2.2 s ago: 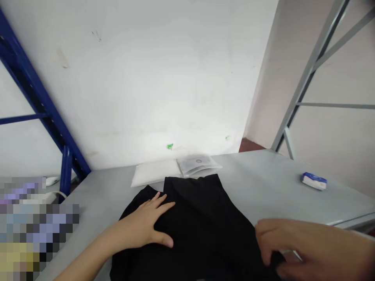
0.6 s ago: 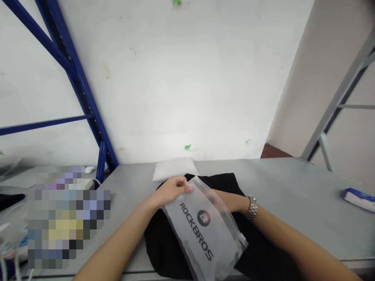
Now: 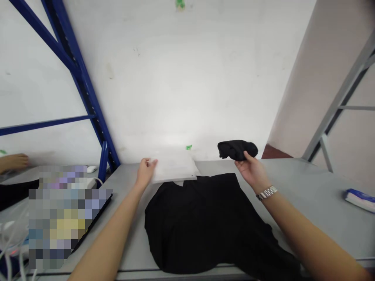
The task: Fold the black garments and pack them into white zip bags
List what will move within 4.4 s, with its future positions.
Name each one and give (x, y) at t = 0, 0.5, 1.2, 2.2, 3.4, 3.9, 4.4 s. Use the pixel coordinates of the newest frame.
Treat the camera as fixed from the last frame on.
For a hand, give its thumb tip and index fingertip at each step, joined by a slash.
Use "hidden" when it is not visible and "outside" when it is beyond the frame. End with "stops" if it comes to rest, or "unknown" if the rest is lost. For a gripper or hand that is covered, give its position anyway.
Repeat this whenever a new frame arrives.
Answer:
black garment: (237, 150) (223, 160) (211, 182) (192, 187) (196, 196) (212, 201) (208, 214)
left hand: (161, 161)/(156, 159) (171, 171)/(165, 164) (184, 178)/(183, 174) (175, 174)/(174, 169) (165, 185)/(167, 178) (200, 186)/(200, 188) (176, 260)/(181, 216)
right hand: (242, 151)/(244, 149) (231, 157)/(229, 153) (223, 164)/(229, 171) (229, 160)/(225, 160) (229, 167)/(228, 170) (244, 183)/(239, 162) (267, 225)/(259, 219)

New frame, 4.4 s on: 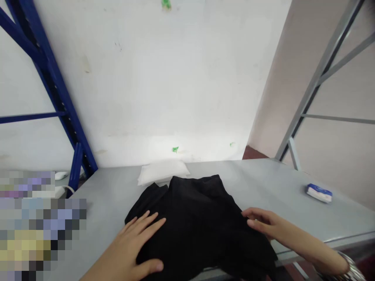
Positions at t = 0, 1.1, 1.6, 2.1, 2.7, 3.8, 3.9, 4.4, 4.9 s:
black garment: (193, 219) (190, 229) (189, 183) (188, 226) (188, 226) (195, 213) (193, 218) (180, 214) (198, 215)
stack of black garments: (193, 234) (193, 242) (188, 192) (189, 233) stops
right hand: (248, 225)/(240, 219) (262, 226)/(254, 218) (257, 197)/(246, 189) (273, 272)/(239, 250) (257, 247)/(253, 250) (226, 196)/(226, 200) (228, 214)/(231, 219) (222, 184)/(218, 186) (221, 193)/(225, 195)

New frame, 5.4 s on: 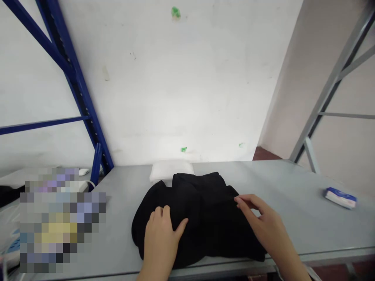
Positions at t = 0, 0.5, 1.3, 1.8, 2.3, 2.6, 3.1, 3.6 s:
frosted white zip bag: (172, 169) (172, 169) (172, 169) (172, 169) (172, 169) (172, 169) (172, 170) (166, 190)
black garment: (202, 219) (208, 216) (194, 199) (187, 247) (194, 213) (199, 195) (205, 197) (211, 181)
left hand: (180, 217)/(172, 215) (192, 220)/(199, 203) (170, 202)/(187, 205) unknown
right hand: (238, 200)/(236, 202) (239, 210)/(237, 213) (207, 212)/(194, 190) (213, 268)/(198, 256) (204, 226)/(201, 198) (204, 206)/(195, 197) (201, 192)/(200, 193) (209, 177)/(206, 180)

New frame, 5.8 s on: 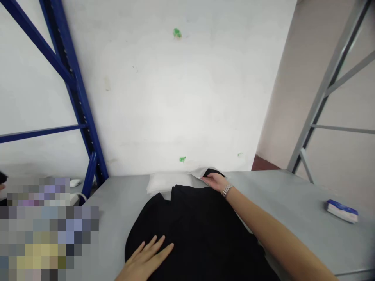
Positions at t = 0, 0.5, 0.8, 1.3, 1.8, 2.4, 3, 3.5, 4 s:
black garment: (196, 234) (195, 236) (200, 242) (201, 218) (204, 229) (189, 236) (213, 233) (185, 237) (179, 243)
left hand: outside/(175, 246) (157, 237)/(163, 229) (136, 263)/(139, 262) (168, 206)/(171, 205) (178, 246)/(179, 244) (137, 247)/(130, 248) (199, 251)/(196, 226) unknown
right hand: (206, 164)/(202, 164) (243, 265)/(225, 244) (266, 257)/(255, 254) (229, 206)/(222, 199) (247, 242)/(244, 242) (239, 240)/(236, 225) (238, 215)/(230, 213) (200, 229)/(197, 221) (198, 241)/(196, 225)

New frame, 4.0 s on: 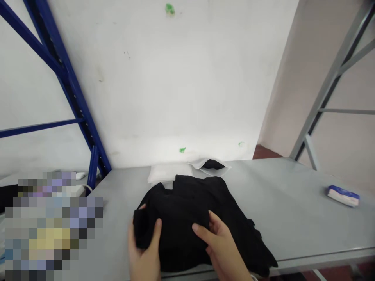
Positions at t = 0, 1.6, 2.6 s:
black garment: (176, 226) (209, 227) (207, 234)
frosted white zip bag: (171, 172) (173, 163) (141, 235)
right hand: (193, 224)/(193, 210) (221, 213)/(206, 211) (215, 217)/(210, 214)

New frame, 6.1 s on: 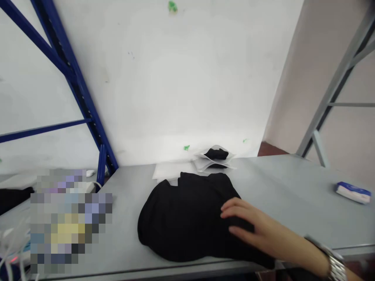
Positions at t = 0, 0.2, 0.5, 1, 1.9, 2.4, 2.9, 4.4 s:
black garment: (193, 217) (193, 217) (193, 217) (203, 216) (203, 198) (199, 205) (208, 205) (171, 207)
right hand: (232, 226)/(223, 218) (256, 255)/(239, 235) (266, 247)/(248, 232) (262, 211)/(260, 214) (225, 179)/(219, 178) (239, 202)/(235, 193) (234, 200)/(242, 202) (188, 202)/(188, 200)

